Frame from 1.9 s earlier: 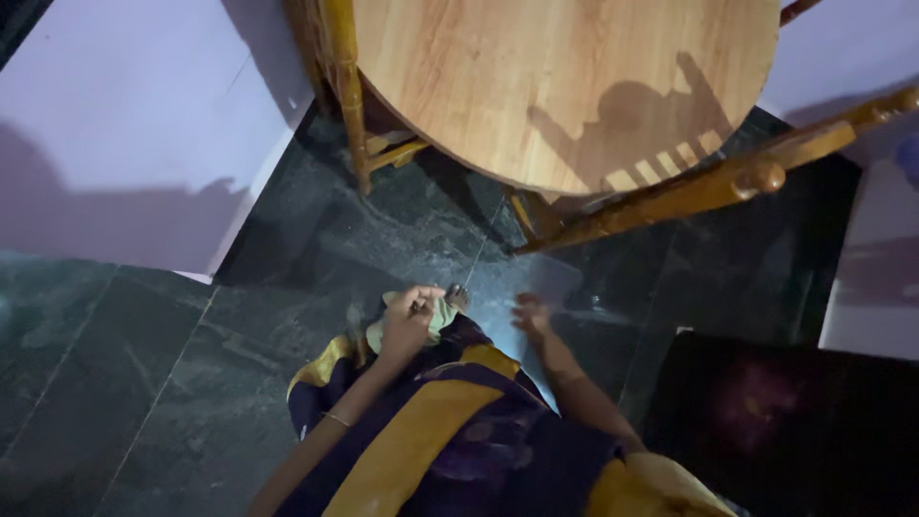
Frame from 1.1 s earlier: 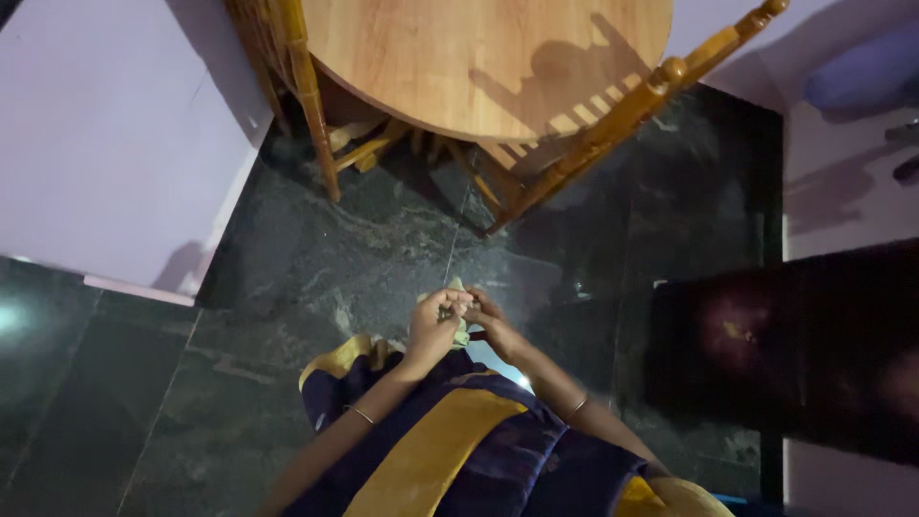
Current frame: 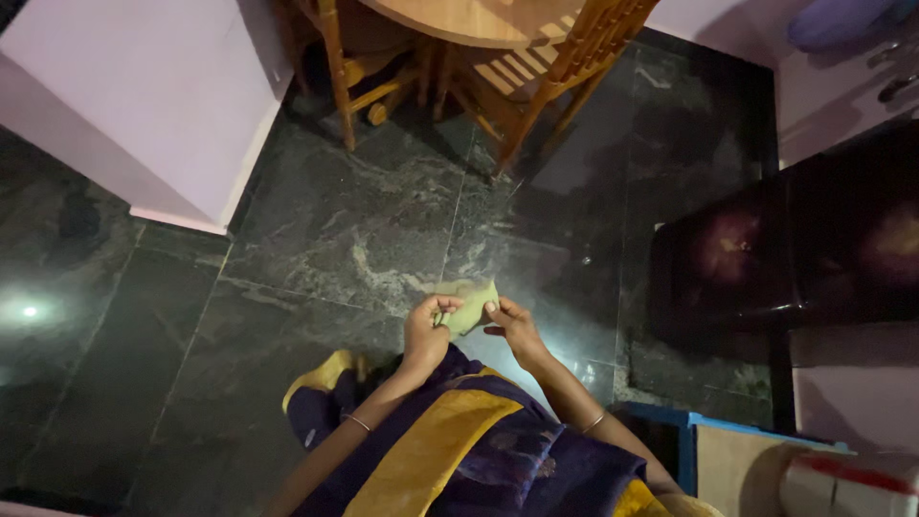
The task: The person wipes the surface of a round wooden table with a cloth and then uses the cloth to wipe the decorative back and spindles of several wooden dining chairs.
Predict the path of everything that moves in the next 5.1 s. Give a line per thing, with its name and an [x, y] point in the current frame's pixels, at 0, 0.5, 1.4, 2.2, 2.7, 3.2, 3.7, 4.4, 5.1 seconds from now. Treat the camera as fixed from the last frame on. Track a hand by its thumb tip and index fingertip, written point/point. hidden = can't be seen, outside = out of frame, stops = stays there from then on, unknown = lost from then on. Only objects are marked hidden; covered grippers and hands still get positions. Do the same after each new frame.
light green cloth: [467, 307] [372, 380] [308, 473] [352, 450] [456, 412] [489, 386] [455, 314] [386, 221] [435, 129]
left hand: [442, 329]/[459, 304] [346, 385]/[357, 369] [290, 458]/[302, 448] [338, 444]/[354, 423] [448, 397]/[456, 392] [488, 365]/[490, 361] [451, 290]/[459, 281] [394, 193]/[401, 193] [437, 110]/[442, 111]
right hand: [491, 304]/[479, 303] [391, 367]/[399, 344] [341, 463]/[342, 443] [380, 453]/[381, 438] [485, 410]/[489, 400] [507, 385]/[507, 376] [475, 317]/[475, 310] [427, 226]/[428, 222] [474, 121]/[470, 119]

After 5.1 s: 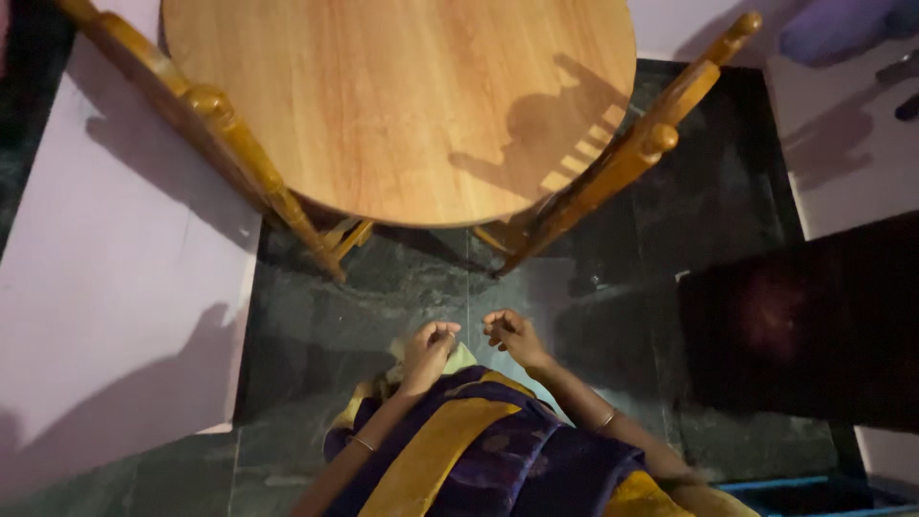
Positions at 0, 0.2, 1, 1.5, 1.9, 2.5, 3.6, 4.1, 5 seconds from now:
light green cloth: [454, 359] [463, 331] [492, 234] [635, 135] [660, 104] [649, 102] [650, 78] [643, 82] [625, 100]
wooden spindle-back chair: [610, 169] [610, 169] [610, 169] [610, 169] [619, 163] [609, 179] [619, 132] [650, 122] [622, 175]
left hand: [451, 335]/[456, 330] [455, 307]/[460, 303] [501, 216]/[506, 214] [672, 156]/[659, 110] [702, 131]/[683, 122] [685, 125]/[676, 128] [689, 88]/[678, 92] [697, 99]/[684, 101] [670, 120]/[661, 112]
right hand: [494, 326]/[487, 321] [521, 277]/[520, 271] [713, 154]/[704, 148] [746, 175]/[740, 173] [766, 136]/[762, 135] [733, 38]/[720, 45] outside/[716, 6] [669, 132]/[654, 142] [660, 114]/[652, 110]

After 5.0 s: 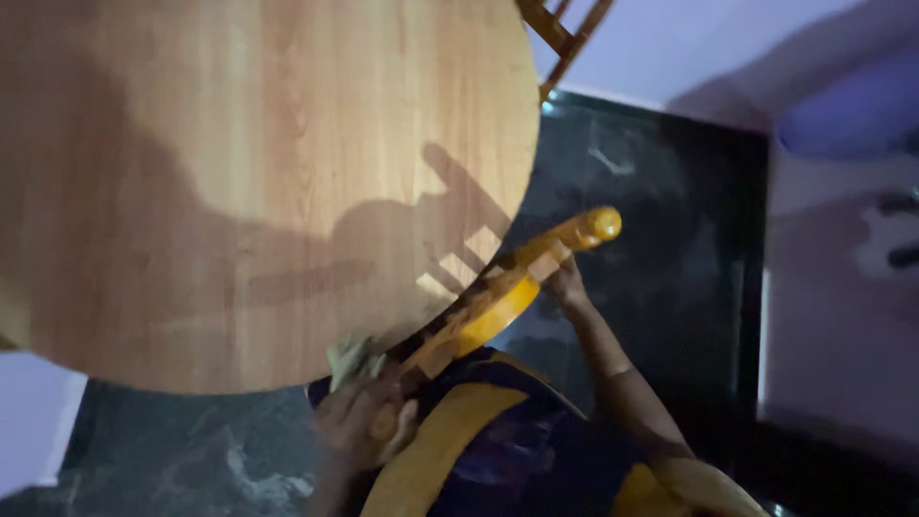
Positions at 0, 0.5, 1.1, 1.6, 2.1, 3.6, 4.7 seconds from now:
light green cloth: [349, 362] [351, 371] [354, 363] [379, 364] [368, 426] outside outside
wooden spindle-back chair: [488, 316] [481, 316] [470, 317] [478, 306] [492, 300] [464, 305] [464, 305]
left hand: [411, 398]/[395, 391] [402, 390]/[379, 384] [390, 391]/[367, 385] [402, 386]/[385, 379] [411, 433]/[396, 379] outside outside
right hand: [543, 256]/[540, 243] [527, 254]/[521, 235] [519, 254]/[514, 237] [528, 300]/[540, 283] [501, 397]/[507, 382] outside outside

